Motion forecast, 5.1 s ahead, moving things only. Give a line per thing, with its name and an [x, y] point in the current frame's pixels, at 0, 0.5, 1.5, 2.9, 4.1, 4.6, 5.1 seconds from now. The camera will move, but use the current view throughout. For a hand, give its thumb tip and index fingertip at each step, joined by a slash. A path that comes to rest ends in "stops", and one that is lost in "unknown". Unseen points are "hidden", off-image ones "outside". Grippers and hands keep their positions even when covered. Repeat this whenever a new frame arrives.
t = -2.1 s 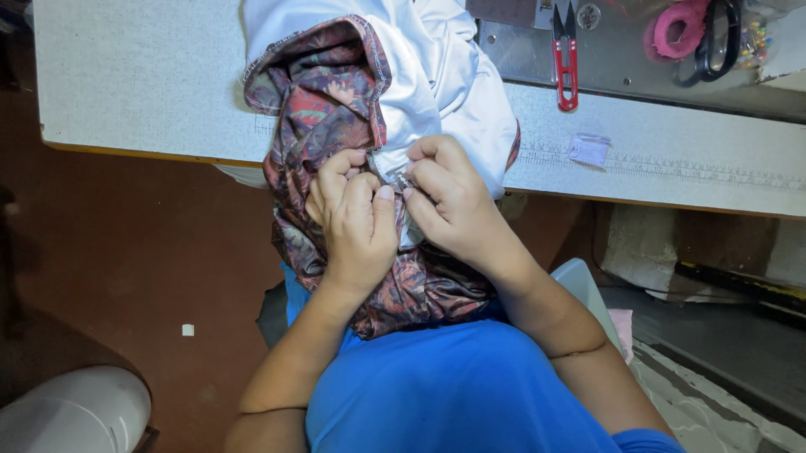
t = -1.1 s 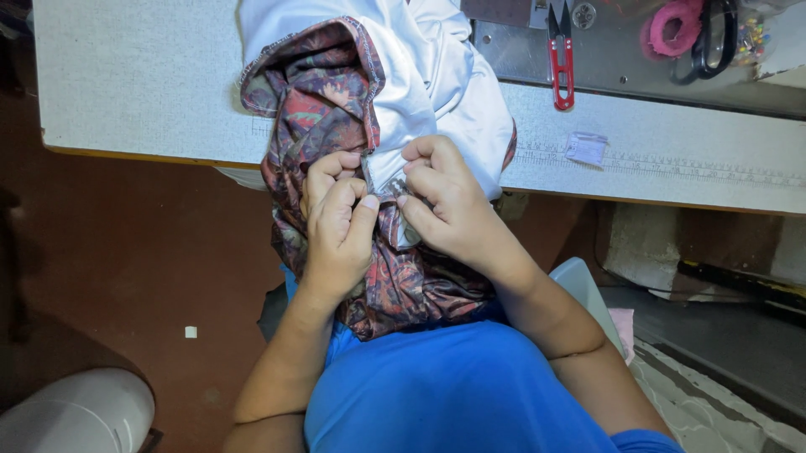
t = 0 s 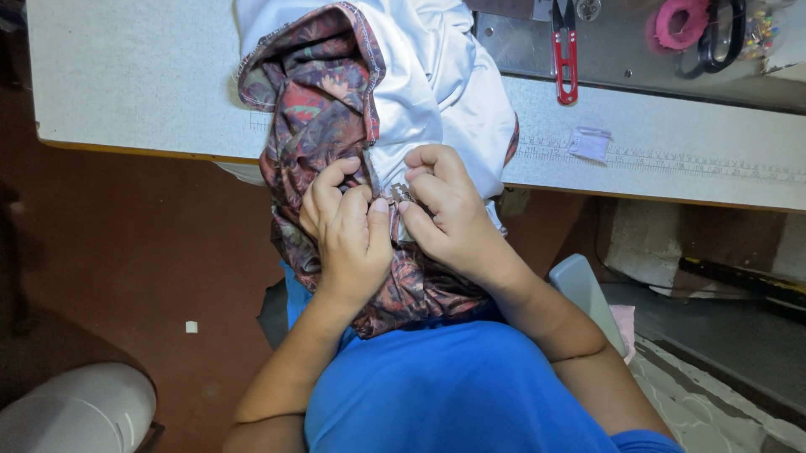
floral garment with white lining: [375, 145] [376, 145] [379, 146] [396, 139] [400, 149] [385, 151] [377, 137]
metal razor blade: [401, 195] [398, 203] [446, 181] [486, 59] [476, 140] [449, 110] [401, 105]
left hand: [382, 200]/[372, 204] [372, 202]/[367, 209] [361, 203]/[370, 212] [441, 101]/[414, 86] [385, 174]/[418, 115] [391, 131]/[374, 152] [361, 113]/[359, 124]
right hand: [403, 198]/[422, 208] [401, 206]/[420, 212] [444, 191]/[462, 192] [484, 70]/[483, 86] [470, 141]/[456, 145] [441, 119]/[420, 117] [397, 113]/[406, 121]

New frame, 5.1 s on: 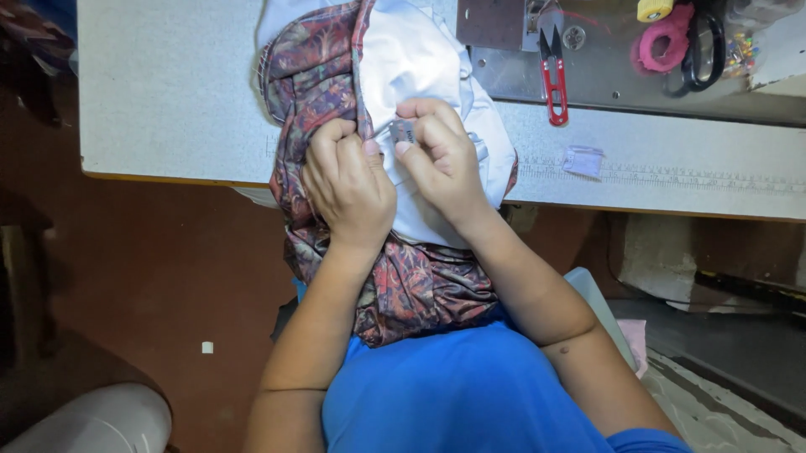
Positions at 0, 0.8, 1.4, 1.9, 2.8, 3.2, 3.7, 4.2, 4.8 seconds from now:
metal razor blade: [402, 135] [380, 142] [394, 142] [426, 138] [376, 159] [383, 162] [375, 165] [432, 149] [374, 174]
left hand: [365, 144]/[364, 153] [360, 142]/[359, 150] [344, 148]/[349, 159] [373, 146]/[364, 170] [358, 156]/[355, 166] [345, 159]/[351, 174] [346, 160]/[349, 174] [395, 177]/[364, 196] [349, 176]/[354, 186]
right hand: [399, 142]/[407, 148] [388, 143]/[401, 153] [398, 148]/[409, 157] [423, 149]/[414, 158] [383, 160]/[398, 170] [388, 165]/[405, 172] [381, 168]/[397, 175] [427, 161]/[412, 163] [379, 176]/[395, 185]

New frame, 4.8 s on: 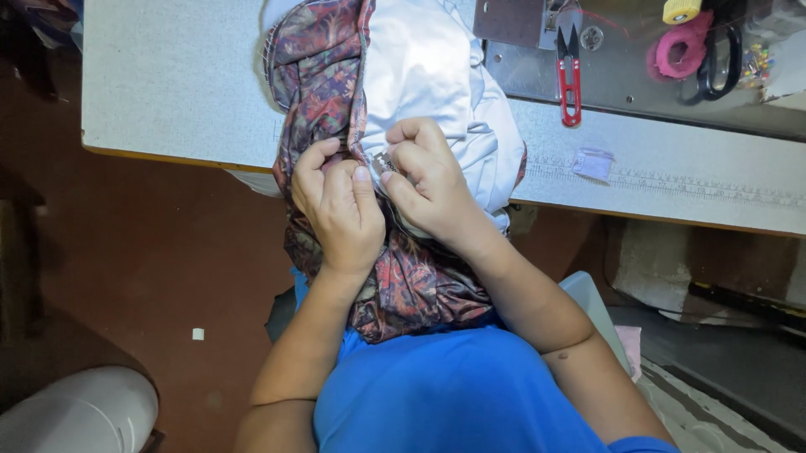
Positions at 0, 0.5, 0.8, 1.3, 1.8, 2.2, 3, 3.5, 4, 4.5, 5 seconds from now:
metal razor blade: [382, 165] [378, 166] [378, 169] [375, 171] [377, 177] [377, 185] [461, 43] [471, 49] [466, 114] [449, 131] [413, 154]
left hand: [356, 165]/[361, 175] [356, 167]/[360, 178] [352, 169]/[356, 182] [351, 173]/[354, 185] [343, 181]/[347, 192] [340, 183]/[345, 194] [374, 41]/[357, 23] [443, 180]/[436, 187] [375, 247]/[373, 228] [402, 155]/[384, 174] [380, 161]/[383, 166]
right hand: [387, 167]/[403, 177] [381, 171]/[401, 181] [383, 174]/[403, 182] [380, 177]/[401, 184] [381, 184]/[402, 189] [376, 192]/[398, 193] [459, 54]/[468, 67] [470, 58]/[469, 68] [464, 123]/[467, 135] [446, 134]/[437, 134] [410, 158]/[420, 173]

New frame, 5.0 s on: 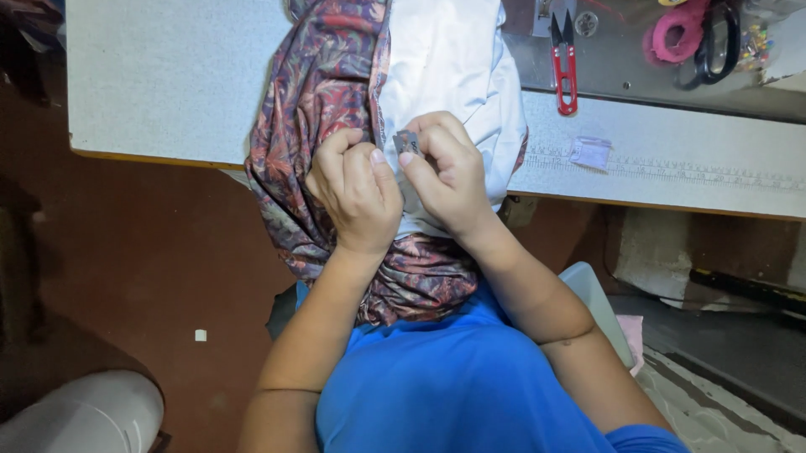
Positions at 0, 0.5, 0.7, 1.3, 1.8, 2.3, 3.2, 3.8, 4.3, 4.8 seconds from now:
metal razor blade: [407, 146] [416, 146] [409, 147] [390, 151] [386, 150] [388, 156] [441, 147] [381, 165] [379, 168] [381, 172]
left hand: [373, 154]/[377, 159] [393, 143]/[382, 160] [373, 141]/[374, 158] [365, 148]/[369, 159] [364, 149]/[368, 160] [350, 156]/[356, 166] [390, 159]/[372, 178] [359, 163]/[361, 175] [359, 166]/[361, 179] [351, 173]/[354, 181]
right hand: [404, 150]/[415, 166] [413, 153]/[424, 167] [408, 152]/[419, 166] [392, 155]/[410, 168] [390, 153]/[408, 165] [393, 162]/[411, 172] [439, 156]/[425, 166] [383, 169]/[404, 181] [383, 174]/[401, 183] [385, 177]/[404, 181]

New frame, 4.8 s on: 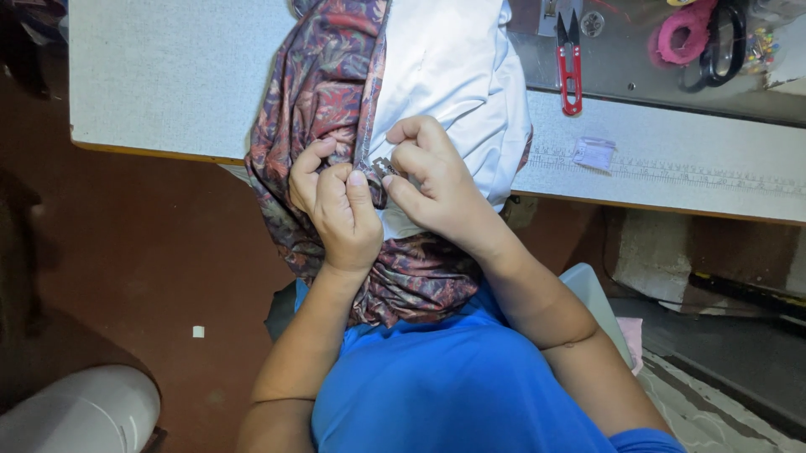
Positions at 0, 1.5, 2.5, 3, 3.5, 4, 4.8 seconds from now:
floral garment with white lining: [384, 148] [384, 153] [385, 153] [385, 154] [387, 144] [402, 138] [415, 158]
metal razor blade: [383, 170] [379, 180] [382, 196] [376, 188] [448, 168] [471, 148] [514, 109]
left hand: [353, 170]/[355, 179] [359, 176]/[359, 190] [345, 187]/[350, 197] [341, 190]/[348, 202] [310, 93]/[325, 94] [415, 163]/[407, 152] [399, 109]/[404, 139]
right hand: [387, 175]/[406, 179] [382, 184]/[402, 193] [384, 198]/[407, 204] [380, 194]/[403, 199] [447, 178]/[468, 180] [550, 77]/[572, 98] [511, 119]/[517, 131]

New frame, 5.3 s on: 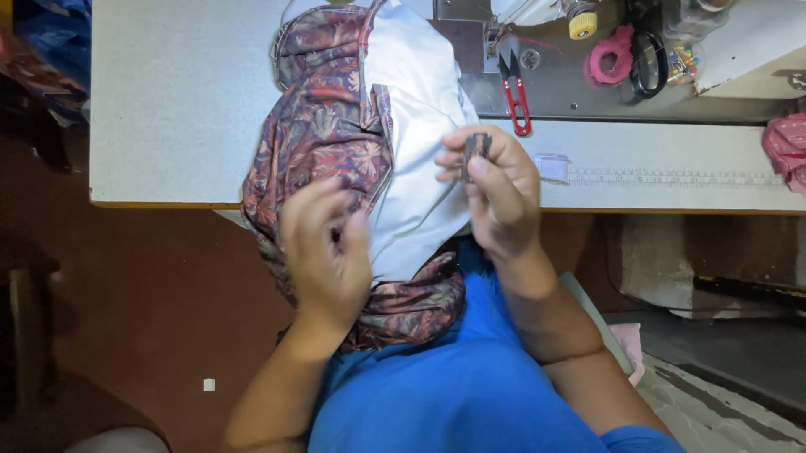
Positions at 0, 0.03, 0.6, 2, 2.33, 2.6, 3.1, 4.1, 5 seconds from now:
metal razor blade: [477, 152] [474, 147] [424, 140] [377, 157] [377, 158] [377, 157] [375, 156] [405, 146] [412, 142]
left hand: [357, 215]/[346, 197] [369, 197]/[358, 185] [382, 151]/[371, 162] [354, 155]/[355, 163] [353, 155]/[354, 164] [353, 155]/[354, 163] [354, 155]/[355, 165] [337, 146]/[341, 159] [383, 152]/[362, 168]
right hand: [473, 157]/[459, 145] [468, 152]/[456, 141] [422, 142]/[420, 155] [378, 162]/[393, 170] [377, 164]/[392, 173] [378, 164]/[392, 174] [376, 164]/[392, 173] [404, 154]/[416, 169] [409, 144]/[407, 155]

